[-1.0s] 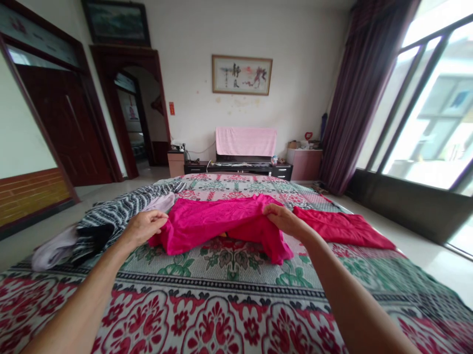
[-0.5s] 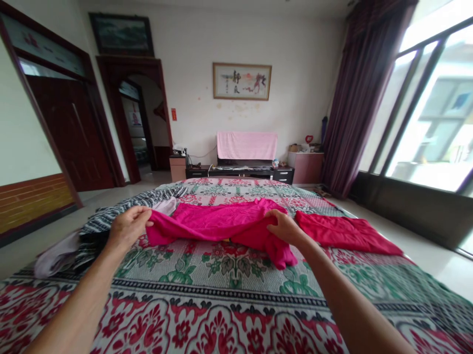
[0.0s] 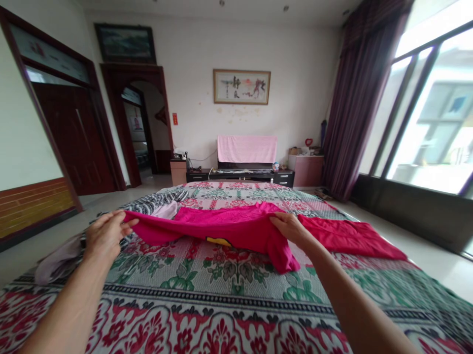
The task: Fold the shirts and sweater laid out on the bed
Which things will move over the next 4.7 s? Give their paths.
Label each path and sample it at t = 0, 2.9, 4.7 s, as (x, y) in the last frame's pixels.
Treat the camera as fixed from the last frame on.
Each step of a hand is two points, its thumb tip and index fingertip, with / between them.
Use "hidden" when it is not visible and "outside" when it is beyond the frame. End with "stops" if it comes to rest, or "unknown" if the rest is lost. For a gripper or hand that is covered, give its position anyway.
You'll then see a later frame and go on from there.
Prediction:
bright pink T-shirt with cartoon print: (218, 226) (233, 181) (226, 232)
left hand: (129, 215)/(124, 213) (147, 133)/(149, 124) (139, 242)/(142, 239)
right hand: (270, 218)/(275, 227) (309, 125)/(304, 122) (303, 236)/(307, 246)

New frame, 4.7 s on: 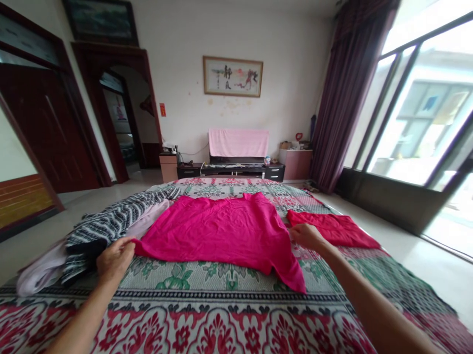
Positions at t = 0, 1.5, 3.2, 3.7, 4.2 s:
left hand: (130, 244)/(134, 241) (146, 247)/(148, 248) stops
right hand: (292, 231)/(295, 240) (288, 221)/(286, 223) (264, 208)/(264, 209) (277, 203)/(276, 202) (269, 213)/(263, 212)

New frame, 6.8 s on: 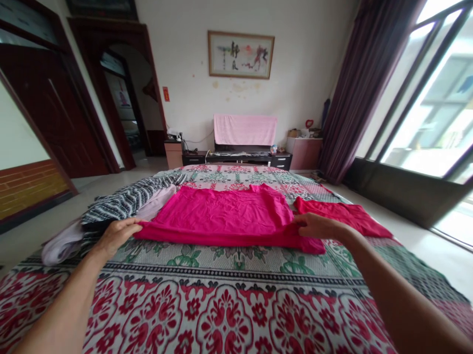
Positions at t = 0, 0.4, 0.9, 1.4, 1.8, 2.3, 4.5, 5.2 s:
bright pink T-shirt with cartoon print: (220, 216) (225, 211) (228, 212) (228, 212) (230, 212) (230, 211) (222, 216) (222, 216)
left hand: (142, 226)/(146, 222) (159, 208)/(158, 206) (162, 210)/(157, 206) (157, 219)/(156, 213) (155, 219)/(153, 217) (156, 220)/(154, 224) (174, 222)/(177, 220) (174, 221)/(177, 220)
right hand: (302, 232)/(292, 234) (285, 211)/(280, 211) (286, 209)/(287, 207) (294, 219)/(293, 213) (292, 216)/(293, 208) (261, 230)/(260, 226) (290, 221)/(294, 226) (296, 221)/(295, 222)

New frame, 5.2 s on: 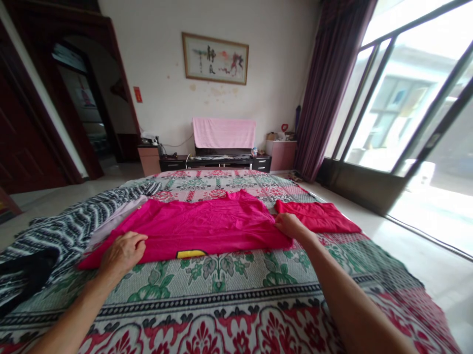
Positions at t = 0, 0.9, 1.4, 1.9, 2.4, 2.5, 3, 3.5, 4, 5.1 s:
left hand: (142, 241)/(147, 238) (142, 241)/(147, 238) (142, 242)/(147, 239) (142, 241)/(147, 238) (142, 240)/(147, 238) (142, 240)/(147, 238) (142, 241)/(146, 238) (210, 229)/(213, 228) (228, 225)/(233, 219) (230, 226)/(233, 225)
right hand: (277, 225)/(276, 226) (286, 236)/(291, 239) (275, 217)/(275, 222) (262, 207)/(259, 208) (247, 215)/(239, 211) (242, 220)/(233, 217) (235, 219)/(232, 218) (266, 217)/(265, 221) (266, 217)/(263, 218) (268, 221)/(254, 211)

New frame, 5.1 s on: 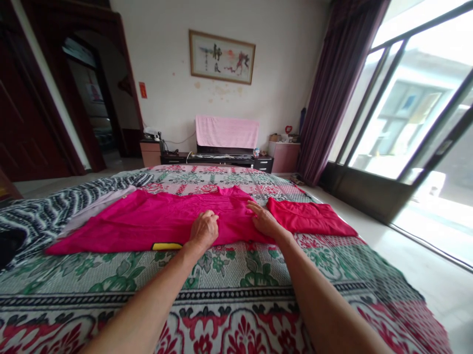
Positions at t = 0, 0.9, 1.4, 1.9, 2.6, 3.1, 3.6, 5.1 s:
left hand: (215, 221)/(220, 220) (240, 240)/(243, 243) (232, 232)/(235, 225) (234, 239)/(233, 225) (235, 240)/(233, 225) (235, 241)/(234, 224) (235, 241)/(232, 222) (129, 203)/(127, 199)
right hand: (257, 218)/(243, 207) (251, 221)/(245, 219) (257, 217)/(252, 218) (264, 238)/(274, 241) (267, 236)/(265, 238) (255, 220)/(252, 216) (240, 225)/(241, 215) (242, 223)/(242, 214)

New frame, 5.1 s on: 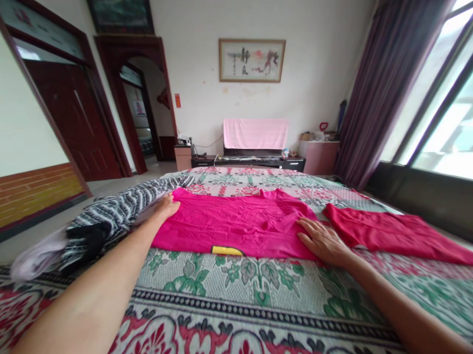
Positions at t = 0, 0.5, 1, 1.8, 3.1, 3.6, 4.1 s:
left hand: (179, 203)/(176, 199) (178, 202)/(177, 196) (180, 198)/(180, 195) (171, 209)/(171, 202) (170, 205)/(170, 205) unknown
right hand: (300, 233)/(295, 222) (300, 232)/(295, 222) (299, 232)/(295, 221) (299, 232)/(294, 221) (286, 191)/(285, 192) (307, 203)/(309, 210) unknown

